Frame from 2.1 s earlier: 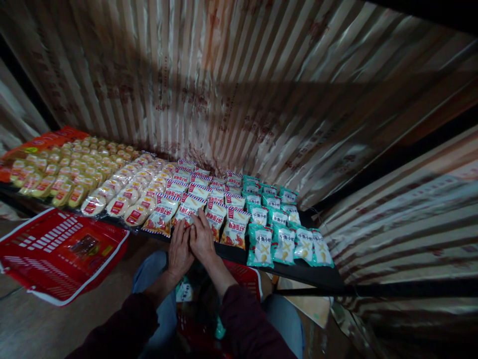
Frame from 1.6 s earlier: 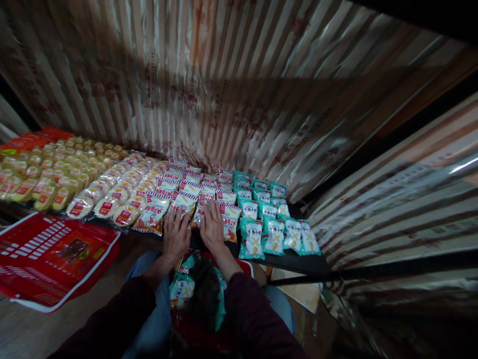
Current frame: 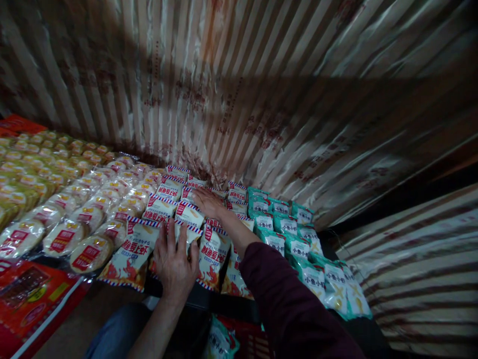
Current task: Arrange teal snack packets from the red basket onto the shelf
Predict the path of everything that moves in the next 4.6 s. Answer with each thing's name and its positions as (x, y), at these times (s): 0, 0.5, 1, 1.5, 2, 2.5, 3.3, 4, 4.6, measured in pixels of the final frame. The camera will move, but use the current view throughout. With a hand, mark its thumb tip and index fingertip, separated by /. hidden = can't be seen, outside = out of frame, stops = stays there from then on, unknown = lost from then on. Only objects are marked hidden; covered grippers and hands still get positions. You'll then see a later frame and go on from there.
left hand: (193, 243)/(186, 222) (194, 242)/(188, 222) (194, 241)/(188, 221) (196, 243)/(191, 223) (222, 269)/(223, 252) (221, 268)/(222, 251) (250, 305)/(251, 279) (249, 304)/(248, 275) (250, 303)/(247, 274)
right hand: (193, 194)/(192, 191) (191, 189)/(188, 190) (195, 183)/(195, 180) (208, 185)/(206, 183) (218, 218)/(215, 209) (215, 221)/(212, 211) (245, 223)/(240, 216) (240, 222)/(234, 218) (236, 208)/(233, 210)

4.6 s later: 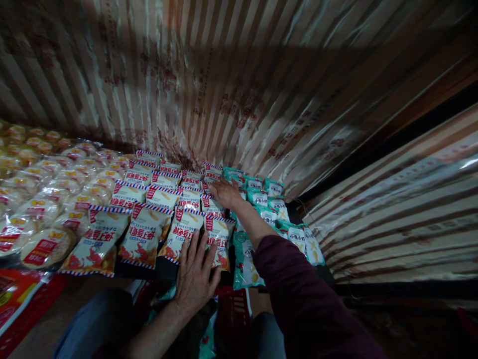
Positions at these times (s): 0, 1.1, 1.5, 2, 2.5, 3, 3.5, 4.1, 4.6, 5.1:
teal snack packet: (246, 262) (246, 262) (247, 260) (247, 255) (249, 256) (251, 252) (250, 250) (257, 259) (257, 264) (257, 264)
left hand: (221, 267)/(218, 243) (216, 268)/(217, 246) (221, 304)/(229, 281) (240, 309)/(249, 286) (244, 296)/(253, 273) (242, 286)/(252, 265) (241, 290)/(251, 268) (236, 292)/(244, 269) (217, 287)/(221, 261) (217, 291)/(223, 267)
right hand: (210, 186)/(208, 189) (230, 227)/(226, 211) (253, 281)/(252, 258) (256, 285)/(257, 262) (255, 283)/(261, 261) (254, 278)/(262, 257) (252, 282)/(260, 260) (252, 288)/(259, 263) (223, 276)/(224, 248) (220, 277)/(223, 250)

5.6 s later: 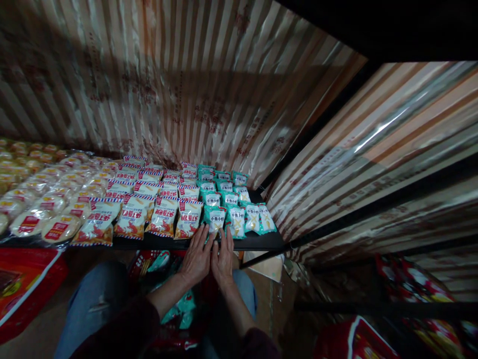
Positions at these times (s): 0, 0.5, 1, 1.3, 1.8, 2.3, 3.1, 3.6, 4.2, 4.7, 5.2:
left hand: (208, 249)/(215, 233) (211, 249)/(216, 234) (208, 252)/(218, 235) (208, 255)/(222, 235) (209, 254)/(222, 236) (209, 253)/(222, 235) (166, 286)/(176, 270) (161, 287)/(165, 273) (167, 289)/(173, 277) (185, 274)/(198, 264) (211, 257)/(220, 235)
right hand: (217, 243)/(220, 230) (217, 246)/(219, 232) (228, 243)/(234, 228) (235, 231)/(237, 218) (235, 231)/(234, 219) (232, 232)/(237, 219) (192, 279)/(192, 263) (193, 276)/(191, 272) (187, 281)/(189, 269) (210, 266)/(205, 255) (222, 231)/(219, 221)

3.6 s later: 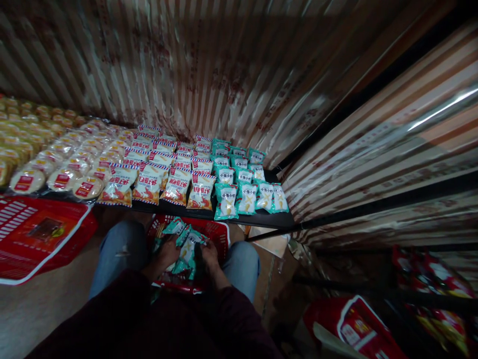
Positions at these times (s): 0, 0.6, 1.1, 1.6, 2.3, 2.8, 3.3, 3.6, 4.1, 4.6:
left hand: (174, 247)/(178, 237) (180, 249)/(184, 241) (196, 238)/(208, 231) (221, 227)/(231, 208) (223, 217)/(230, 205) (221, 223)/(231, 204) (220, 226)/(230, 211) (218, 229)/(228, 214) (218, 227)/(228, 213) (220, 225)/(232, 208)
right hand: (203, 241)/(201, 238) (197, 244)/(200, 235) (220, 235)/(215, 225) (233, 205)/(232, 195) (231, 208)/(231, 199) (233, 198)/(228, 189) (226, 194)/(223, 187) (221, 194)/(219, 186) (220, 189)/(218, 182) (236, 210)/(236, 200)

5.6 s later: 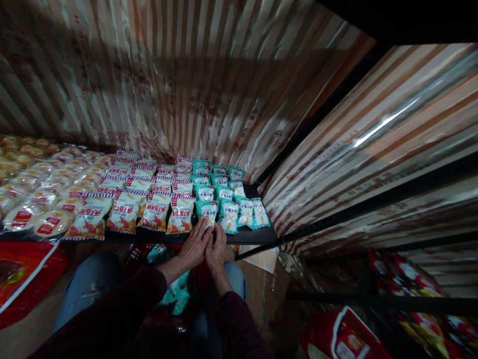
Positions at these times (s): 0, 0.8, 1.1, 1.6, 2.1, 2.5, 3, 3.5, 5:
left hand: (206, 242)/(214, 227) (201, 243)/(215, 225) (201, 243)/(216, 226) (201, 242)/(216, 224) (204, 244)/(217, 228) (197, 268)/(212, 251) (168, 274)/(183, 259) (176, 245)/(181, 227) (176, 243)/(181, 223)
right hand: (213, 236)/(215, 224) (225, 231)/(230, 219) (227, 223)/(236, 213) (228, 225)/(234, 214) (226, 228)/(234, 217) (208, 257)/(213, 241) (190, 265)/(190, 248) (182, 234)/(185, 218) (182, 226)/(187, 210)

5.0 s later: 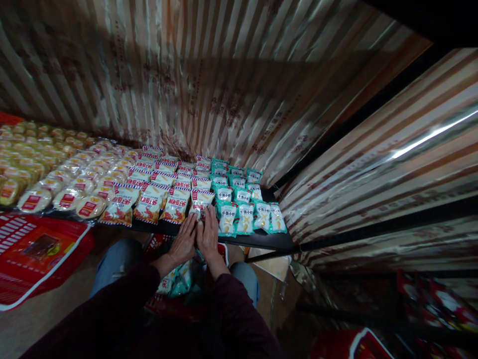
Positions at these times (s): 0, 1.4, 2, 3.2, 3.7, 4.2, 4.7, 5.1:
left hand: (194, 238)/(201, 220) (215, 233)/(221, 218) (215, 232)/(221, 217) (216, 237)/(221, 223) (215, 238)/(221, 224) (209, 239)/(215, 224) (182, 223)/(184, 206) (174, 220)/(173, 205)
right hand: (202, 223)/(207, 208) (225, 217)/(234, 209) (225, 216)/(234, 206) (225, 225)/(233, 213) (223, 231)/(230, 218) (218, 236)/(226, 222) (212, 237)/(217, 223) (191, 226)/(192, 210)

